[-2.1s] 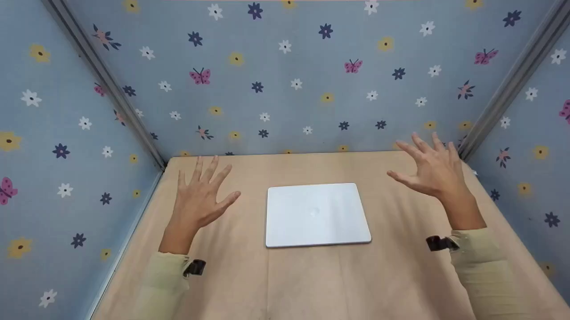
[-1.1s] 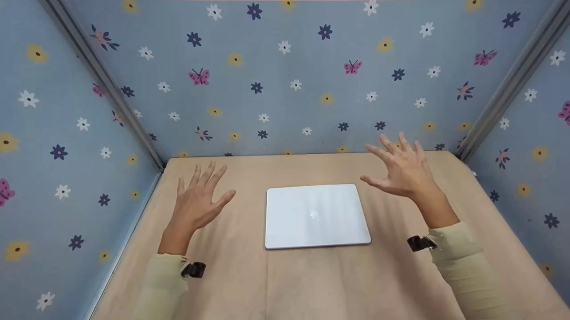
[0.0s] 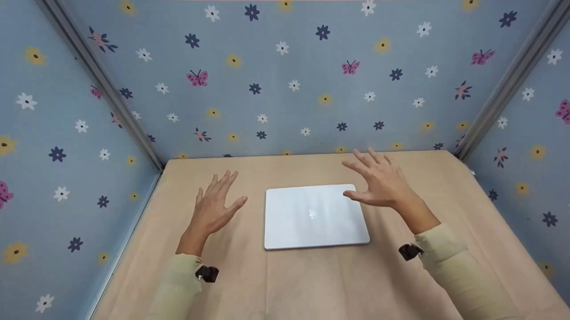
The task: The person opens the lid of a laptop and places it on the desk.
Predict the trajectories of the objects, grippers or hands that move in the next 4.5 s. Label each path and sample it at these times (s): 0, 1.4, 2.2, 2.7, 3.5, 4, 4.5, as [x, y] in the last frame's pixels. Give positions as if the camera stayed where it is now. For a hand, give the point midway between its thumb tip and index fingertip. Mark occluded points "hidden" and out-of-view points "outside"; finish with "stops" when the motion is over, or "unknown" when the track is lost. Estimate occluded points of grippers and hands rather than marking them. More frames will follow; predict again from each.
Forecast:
left hand: [235, 182] [252, 201] [260, 210] [262, 218] [265, 224] stops
right hand: [338, 173] [314, 197] [309, 207] [307, 215] [305, 224] [305, 229] [305, 231]

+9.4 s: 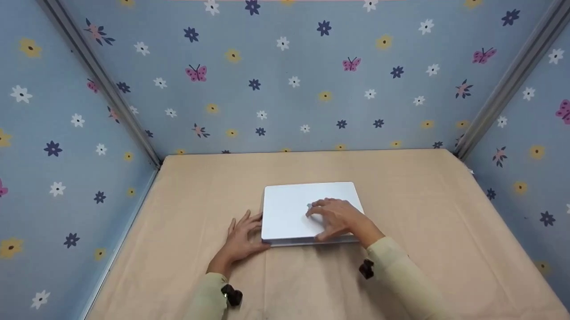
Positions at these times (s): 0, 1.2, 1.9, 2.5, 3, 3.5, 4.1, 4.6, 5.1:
right hand: [306, 223] [305, 222] [306, 220] [306, 217] [306, 216] [307, 216] stops

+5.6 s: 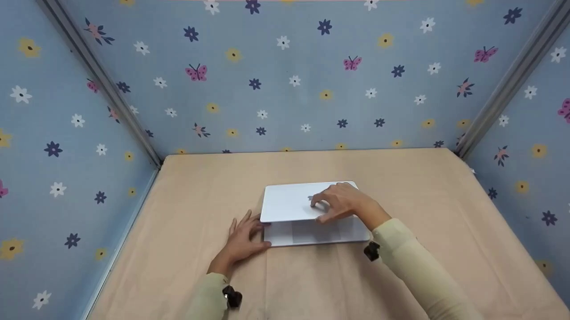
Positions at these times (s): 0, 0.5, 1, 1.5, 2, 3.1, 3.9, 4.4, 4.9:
right hand: [308, 210] [308, 208] [308, 204] [307, 201] [306, 198] [306, 192] [306, 187] [306, 183] [306, 177]

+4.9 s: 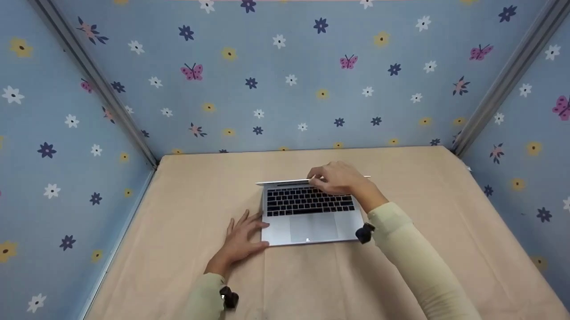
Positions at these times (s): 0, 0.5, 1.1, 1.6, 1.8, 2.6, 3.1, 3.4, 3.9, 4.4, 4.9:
right hand: [303, 177] [302, 174] [302, 170] [301, 166] [301, 165] [301, 161] [302, 157] [302, 153] [302, 146] [305, 144] [307, 146]

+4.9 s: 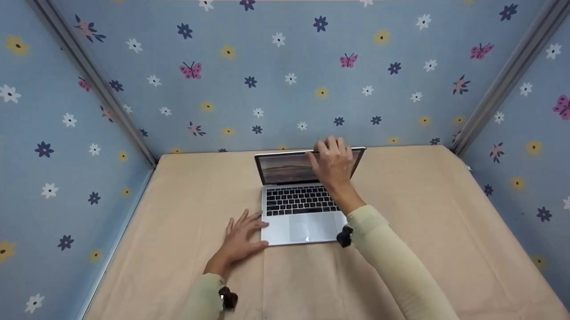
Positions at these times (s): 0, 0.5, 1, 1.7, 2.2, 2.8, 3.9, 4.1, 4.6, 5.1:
right hand: [306, 146] [308, 146] [306, 150] [304, 154] [304, 157] [302, 159] [303, 158] [302, 157] stops

